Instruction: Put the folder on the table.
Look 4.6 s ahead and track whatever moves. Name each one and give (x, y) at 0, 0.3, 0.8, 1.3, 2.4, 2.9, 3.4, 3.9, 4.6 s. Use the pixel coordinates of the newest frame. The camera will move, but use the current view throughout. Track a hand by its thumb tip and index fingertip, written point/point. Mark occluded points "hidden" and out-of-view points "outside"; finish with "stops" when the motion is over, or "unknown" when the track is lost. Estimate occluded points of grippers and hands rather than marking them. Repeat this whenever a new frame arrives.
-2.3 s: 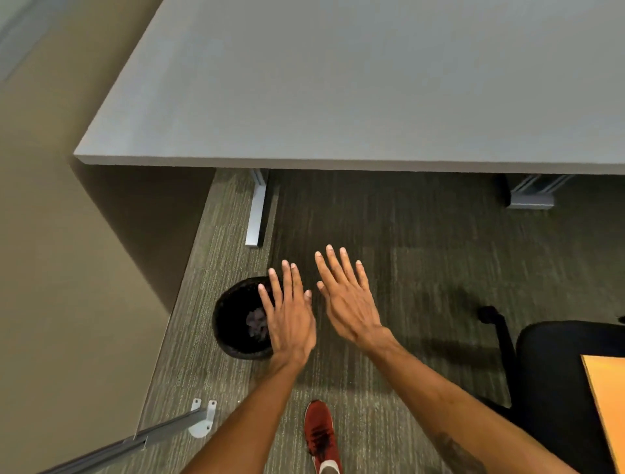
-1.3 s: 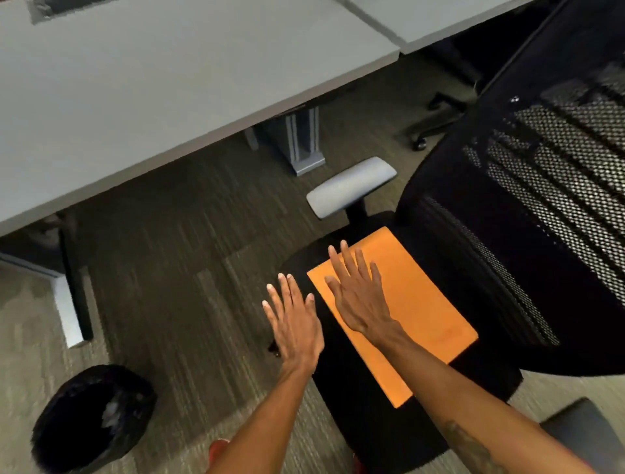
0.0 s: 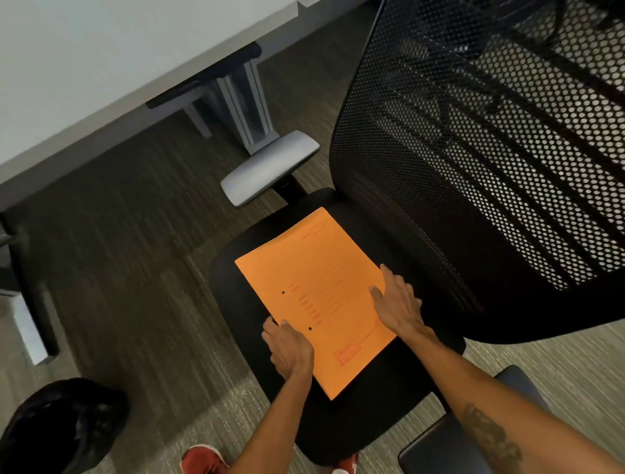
orange folder: (320, 298) (319, 302) (320, 290) (314, 269) outside outside outside outside outside
left hand: (280, 323)/(271, 319) (262, 322)/(260, 319) (248, 308)/(257, 316) (216, 292)/(228, 306) outside outside outside outside outside
right hand: (373, 286)/(384, 265) (374, 279)/(383, 276) (370, 259)/(376, 268) (386, 238)/(390, 253) outside outside outside outside outside

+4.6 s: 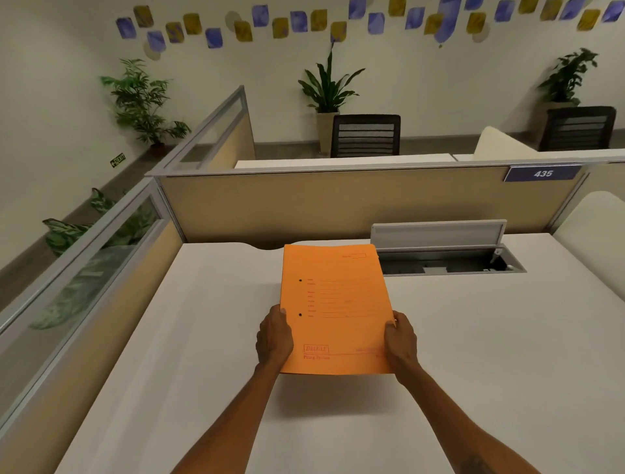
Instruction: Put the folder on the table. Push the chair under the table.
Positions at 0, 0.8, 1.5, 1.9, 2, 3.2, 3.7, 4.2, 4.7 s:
orange folder: (334, 307) (327, 283) stops
left hand: (278, 307)/(284, 312) (285, 284)/(285, 287) (292, 287)/(283, 283) (301, 301)/(294, 288) (303, 309)/(294, 296) outside unknown
right hand: (393, 321)/(390, 315) (369, 288)/(370, 286) (362, 294)/(371, 284) (346, 306)/(356, 288) (344, 311)/(354, 291) outside unknown

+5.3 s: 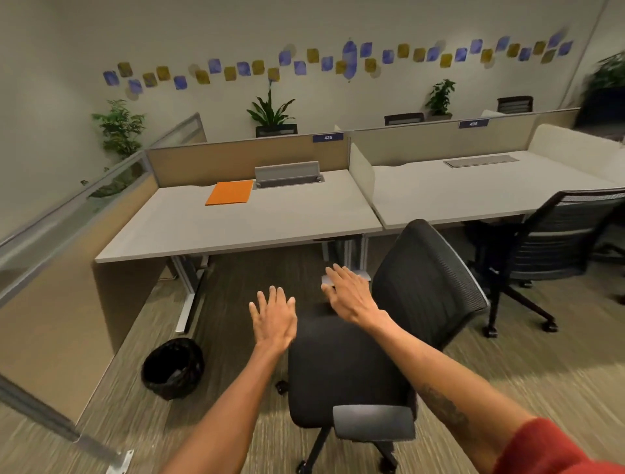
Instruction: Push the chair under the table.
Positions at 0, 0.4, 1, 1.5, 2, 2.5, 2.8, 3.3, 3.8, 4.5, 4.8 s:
black mesh-back office chair: (391, 347) (391, 347) (391, 347) (386, 338) (377, 338) (343, 345) (320, 349) (303, 358) (296, 353) (282, 316) (275, 295)
left hand: (294, 296)/(282, 286) (367, 280)/(352, 274) (456, 251)/(431, 252) (470, 257)/(442, 244) (455, 268)/(435, 244) (412, 290)/(394, 274) (383, 304)/(369, 286) (324, 327)/(320, 304) (282, 326)/(285, 306) (261, 284)/(257, 279) (256, 262)/(252, 262)
right hand: (329, 283)/(332, 266) (397, 263)/(397, 248) (436, 245)/(425, 240) (429, 245)/(422, 252) (419, 245)/(413, 254) (390, 263)/(389, 272) (368, 278)/(373, 286) (324, 305)/(337, 305) (301, 319)/(308, 306) (275, 277)/(292, 273) (267, 257)/(281, 254)

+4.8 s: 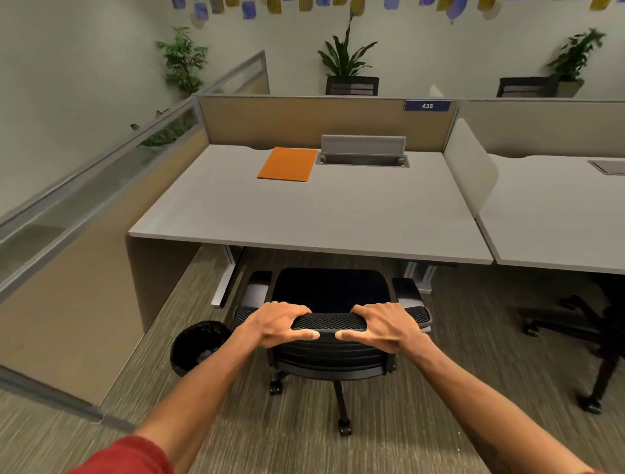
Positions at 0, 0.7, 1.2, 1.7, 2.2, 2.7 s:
black mesh-back office chair: (331, 344) (303, 288) (273, 269) (261, 259) (263, 255) (267, 259)
left hand: (319, 329)/(310, 312) (289, 271)/(288, 262) (265, 249)/(270, 241) (257, 238)/(264, 231) (258, 234)/(263, 228) (260, 233)/(264, 223)
right hand: (338, 328)/(355, 312) (306, 270)/(327, 266) (280, 249)/(301, 243) (274, 240)/(293, 234) (272, 234)/(289, 227) (279, 235)/(289, 225)

